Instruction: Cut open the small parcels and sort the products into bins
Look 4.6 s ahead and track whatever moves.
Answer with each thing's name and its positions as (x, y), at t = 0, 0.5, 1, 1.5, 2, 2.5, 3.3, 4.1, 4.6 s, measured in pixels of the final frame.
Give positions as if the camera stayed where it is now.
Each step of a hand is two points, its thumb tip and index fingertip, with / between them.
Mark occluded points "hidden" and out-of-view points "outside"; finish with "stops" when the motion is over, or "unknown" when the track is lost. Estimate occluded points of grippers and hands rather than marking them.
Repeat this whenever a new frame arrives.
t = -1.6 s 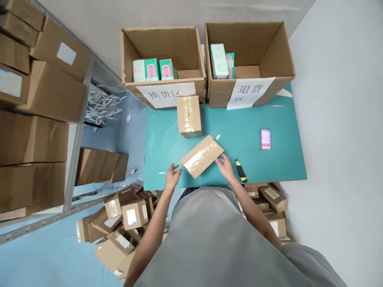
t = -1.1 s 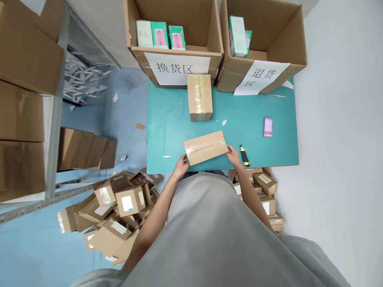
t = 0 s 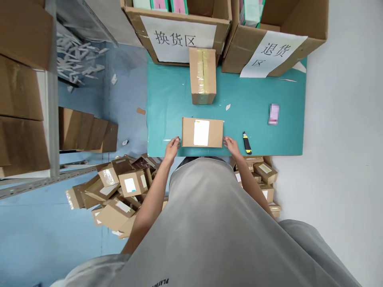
left hand: (179, 138)/(180, 137) (185, 143)/(184, 140) (184, 133)/(184, 134) (187, 145)/(184, 136) (187, 137)/(186, 135) (183, 141)/(184, 141) (182, 131)/(181, 133) (185, 144)/(186, 140) (179, 134)/(181, 136)
right hand: (223, 137)/(220, 137) (220, 141)/(219, 138) (224, 134)/(222, 131) (219, 143)/(220, 135) (221, 135)/(220, 135) (224, 139)/(221, 140) (223, 131)/(222, 132) (219, 140)/(218, 138) (215, 137)/(215, 136)

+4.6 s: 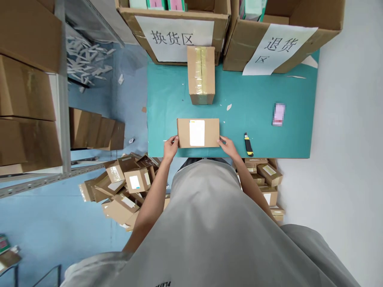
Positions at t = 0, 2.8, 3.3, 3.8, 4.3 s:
small taped cardboard parcel with white label: (199, 133) (197, 134) (178, 134) (178, 135) (198, 135)
left hand: (177, 135)/(180, 137) (179, 132)/(178, 132) (154, 125)/(158, 135) (160, 126)/(160, 132) (182, 130)/(178, 130)
right hand: (214, 139)/(214, 137) (216, 133)/(218, 136) (176, 150)/(175, 140) (177, 153)/(175, 142) (214, 142)/(216, 144)

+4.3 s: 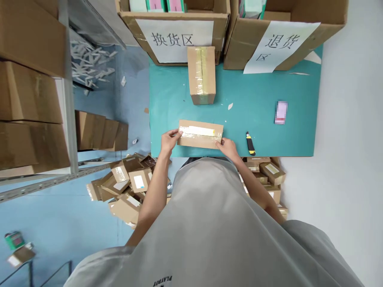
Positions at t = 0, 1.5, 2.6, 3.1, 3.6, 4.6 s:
small taped cardboard parcel with white label: (200, 135) (206, 125) (207, 129) (207, 129) (207, 129) (221, 134)
larger cardboard parcel with yellowish tape: (202, 75) (202, 75) (202, 75) (212, 79) (219, 75) (233, 67)
left hand: (184, 131)/(181, 131) (186, 121)/(184, 123) (189, 110)/(185, 104) (204, 100)/(199, 96) (214, 82)/(209, 73) (205, 136)/(200, 126)
right hand: (216, 142)/(218, 144) (229, 121)/(227, 127) (218, 107)/(222, 103) (215, 99)/(217, 99) unknown

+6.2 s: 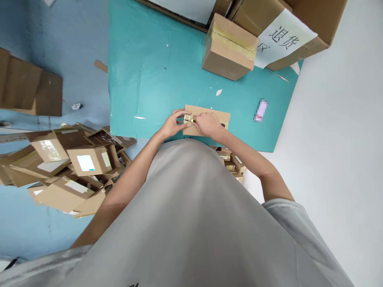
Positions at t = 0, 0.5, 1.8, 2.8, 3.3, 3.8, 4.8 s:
yellow and black utility knife: (197, 120) (236, 129) (231, 123) (195, 126) (195, 125) (193, 132) (231, 134)
left hand: (191, 126)/(190, 114) (190, 124)/(188, 114) (189, 124)/(186, 107) (194, 110)/(191, 106) (193, 110)/(191, 105) (192, 113)/(191, 108) (219, 126)/(223, 119)
right hand: (194, 122)/(194, 121) (219, 128)/(220, 131) (222, 118)/(225, 122) (193, 126)/(194, 120) (193, 127)/(195, 119) (193, 135)/(193, 131) (225, 133)/(223, 130)

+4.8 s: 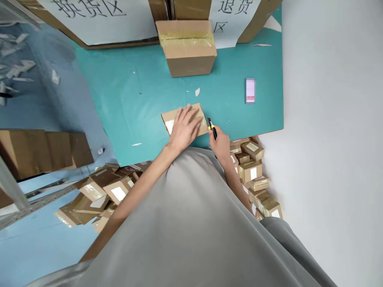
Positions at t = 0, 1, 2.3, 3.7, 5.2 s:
yellow and black utility knife: (213, 130) (210, 129) (212, 127) (213, 122) (207, 119)
left hand: (199, 126)/(202, 117) (202, 126)/(205, 120) (166, 135)/(162, 129) (166, 135)/(163, 126) (164, 127)/(165, 119)
right hand: (210, 131)/(209, 127) (210, 133)/(211, 130) (207, 123)/(210, 130) (204, 123)/(202, 128) (195, 119)/(202, 120)

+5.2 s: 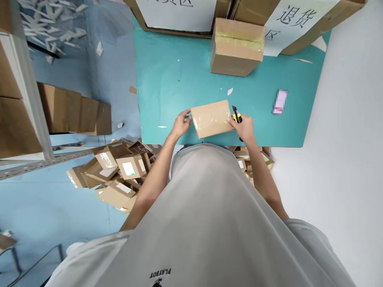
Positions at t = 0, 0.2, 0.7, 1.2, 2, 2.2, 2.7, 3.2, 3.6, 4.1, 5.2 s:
yellow and black utility knife: (238, 119) (244, 121) (205, 129) (197, 128) (239, 128) (235, 133) (233, 121) (235, 124) (235, 123) (235, 129) (235, 130)
left hand: (195, 116)/(196, 109) (195, 109)/(195, 108) (199, 113)/(196, 108) (197, 113)/(197, 108) (218, 121)/(223, 114) (227, 127)/(231, 120) (227, 126)/(231, 118) (228, 126)/(231, 123) (226, 124)/(231, 122) stops
right hand: (227, 115)/(231, 119) (238, 113)/(239, 117) (201, 130)/(199, 131) (198, 131)/(200, 128) (236, 127)/(233, 129) (233, 132)/(231, 129) (233, 122)/(231, 115) (235, 127)/(233, 126) (236, 129)/(233, 128) (236, 134)/(234, 132) (236, 136)/(236, 129)

